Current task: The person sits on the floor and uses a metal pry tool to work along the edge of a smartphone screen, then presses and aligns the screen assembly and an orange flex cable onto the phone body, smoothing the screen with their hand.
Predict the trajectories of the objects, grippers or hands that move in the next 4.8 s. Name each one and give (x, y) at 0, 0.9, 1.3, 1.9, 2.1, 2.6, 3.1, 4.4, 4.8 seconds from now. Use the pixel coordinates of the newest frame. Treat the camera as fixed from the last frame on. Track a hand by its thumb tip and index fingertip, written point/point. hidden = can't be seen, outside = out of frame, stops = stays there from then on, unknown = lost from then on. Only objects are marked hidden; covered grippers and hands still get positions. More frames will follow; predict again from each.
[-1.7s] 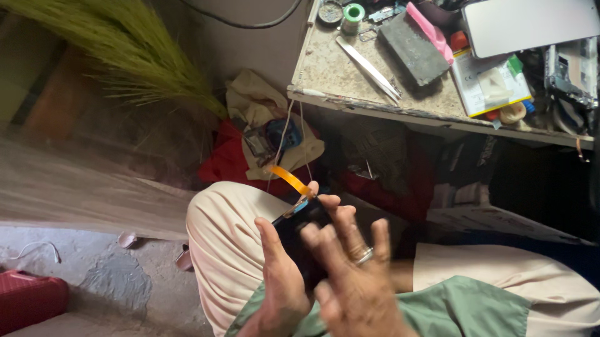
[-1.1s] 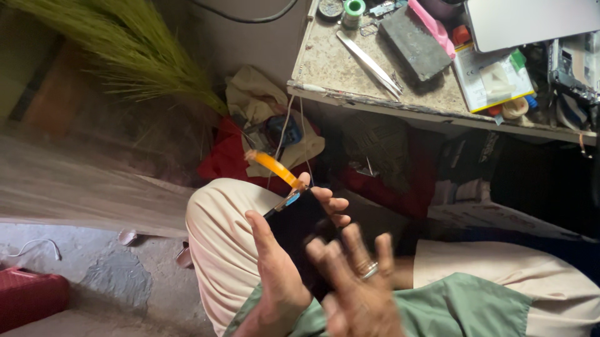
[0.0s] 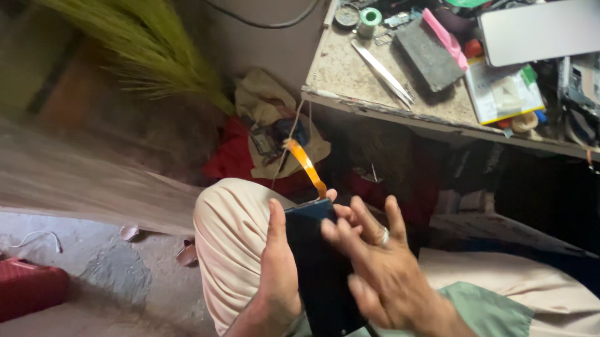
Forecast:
black phone screen with orange flex cable: (323, 268) (332, 269) (329, 267) (322, 265) (324, 263) (320, 265) (326, 267) (303, 247) (304, 256)
left hand: (270, 205)/(334, 196) (284, 214)/(338, 202) (280, 224)/(333, 207) (266, 221)/(326, 198) (262, 209)/(326, 193) (265, 209)/(322, 196) (278, 212)/(336, 207) (237, 203)/(302, 176) (243, 197)/(312, 179)
right hand: (352, 276)/(335, 225) (355, 272)/(347, 221) (340, 265)/(342, 212) (320, 284)/(314, 239) (398, 263)/(400, 205) (329, 273)/(326, 213) (323, 275)/(318, 217) (325, 298)/(308, 253) (351, 289)/(333, 238)

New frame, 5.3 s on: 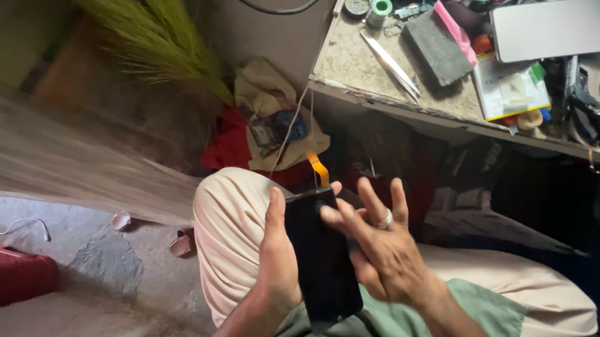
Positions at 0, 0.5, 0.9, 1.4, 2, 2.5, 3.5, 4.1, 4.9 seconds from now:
black phone screen with orange flex cable: (322, 255) (304, 249) (314, 259) (324, 260) (319, 253) (328, 258) (317, 252) stops
left hand: (266, 189)/(333, 185) (251, 181)/(313, 177) (268, 191)/(325, 187) (274, 195)/(323, 184) (272, 185)/(329, 178) (281, 184)/(336, 182) (269, 179)/(323, 176) (273, 182)/(326, 173) (265, 177)/(322, 174)
right hand: (356, 260)/(339, 215) (378, 281)/(360, 239) (352, 265)/(336, 217) (354, 255)/(342, 210) (345, 272)/(321, 244) (349, 264)/(321, 225) (357, 283)/(344, 230) (332, 283)/(304, 245) (393, 270)/(407, 233)

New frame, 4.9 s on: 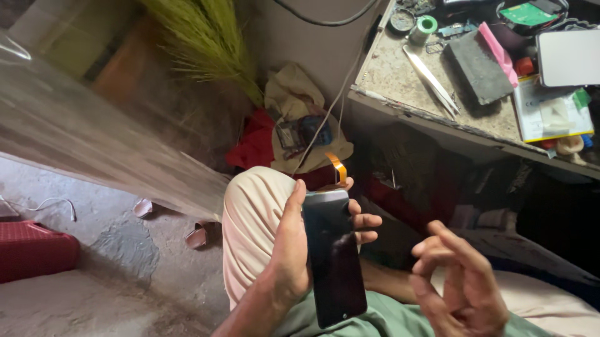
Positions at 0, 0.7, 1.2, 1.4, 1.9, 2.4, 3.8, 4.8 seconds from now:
black phone screen with orange flex cable: (335, 256) (342, 260) (347, 266) (338, 253) (340, 258) (338, 258) (354, 273) (347, 275)
left hand: (294, 179)/(348, 181) (308, 186)/(364, 190) (316, 189)/(367, 196) (303, 179)/(360, 183) (303, 181)/(359, 186) (306, 182)/(360, 190) (325, 197)/(370, 205) (307, 193)/(368, 210)
right hand: (412, 282)/(431, 247) (335, 284)/(326, 232) (350, 271)/(337, 233) (378, 287)/(361, 273) (371, 278)/(353, 234) (368, 296)/(336, 265) (360, 259)/(341, 219) (355, 286)/(340, 240)

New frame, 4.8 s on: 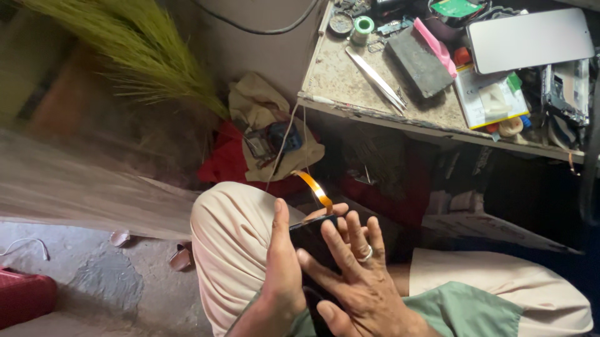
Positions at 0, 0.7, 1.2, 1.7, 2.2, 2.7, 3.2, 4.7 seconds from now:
black phone screen with orange flex cable: (325, 279) (318, 279) (318, 281) (316, 277) (318, 270) (312, 265) stops
left hand: (277, 202)/(340, 210) (272, 193)/(335, 209) (276, 196)/(334, 213) (272, 192)/(332, 211) (268, 185)/(329, 201) (264, 182)/(324, 196) (268, 187)/(328, 202) (256, 191)/(315, 199)
right hand: (331, 291)/(313, 245) (366, 252)/(338, 221) (358, 273)/(335, 241) (364, 277)/(332, 254) (361, 267)/(331, 247) (351, 249)/(322, 225) (346, 254)/(319, 229) (322, 274)/(296, 239)

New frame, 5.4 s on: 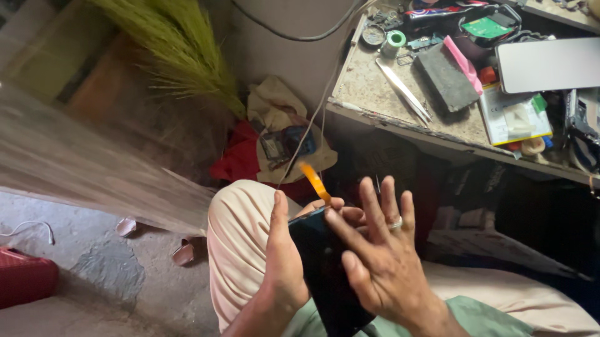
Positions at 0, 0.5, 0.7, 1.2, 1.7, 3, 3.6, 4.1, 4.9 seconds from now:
black phone screen with orange flex cable: (331, 273) (331, 269) (327, 273) (320, 267) (326, 274) (325, 274) (318, 266) (322, 270) (315, 270)
left hand: (273, 193)/(334, 202) (274, 192)/(329, 201) (268, 194)/(326, 203) (265, 180)/(327, 194) (278, 186)/(336, 207) (284, 179)/(339, 207) (273, 181)/(330, 200) stops
right hand: (333, 267)/(318, 222) (325, 265)/(314, 220) (329, 285)/(304, 252) (341, 286)/(310, 253) (336, 282)/(303, 258) (360, 269)/(330, 247) (392, 274)/(360, 252) (348, 271)/(322, 243) (340, 276)/(310, 247)

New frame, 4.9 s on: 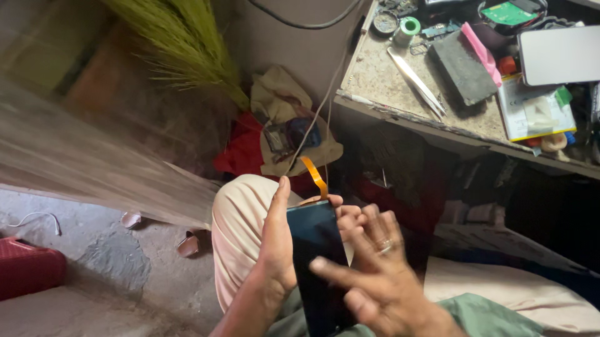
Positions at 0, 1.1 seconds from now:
black phone screen with orange flex cable: (322, 267) (334, 271)
right hand: (348, 275)/(317, 245) (336, 267)/(314, 228)

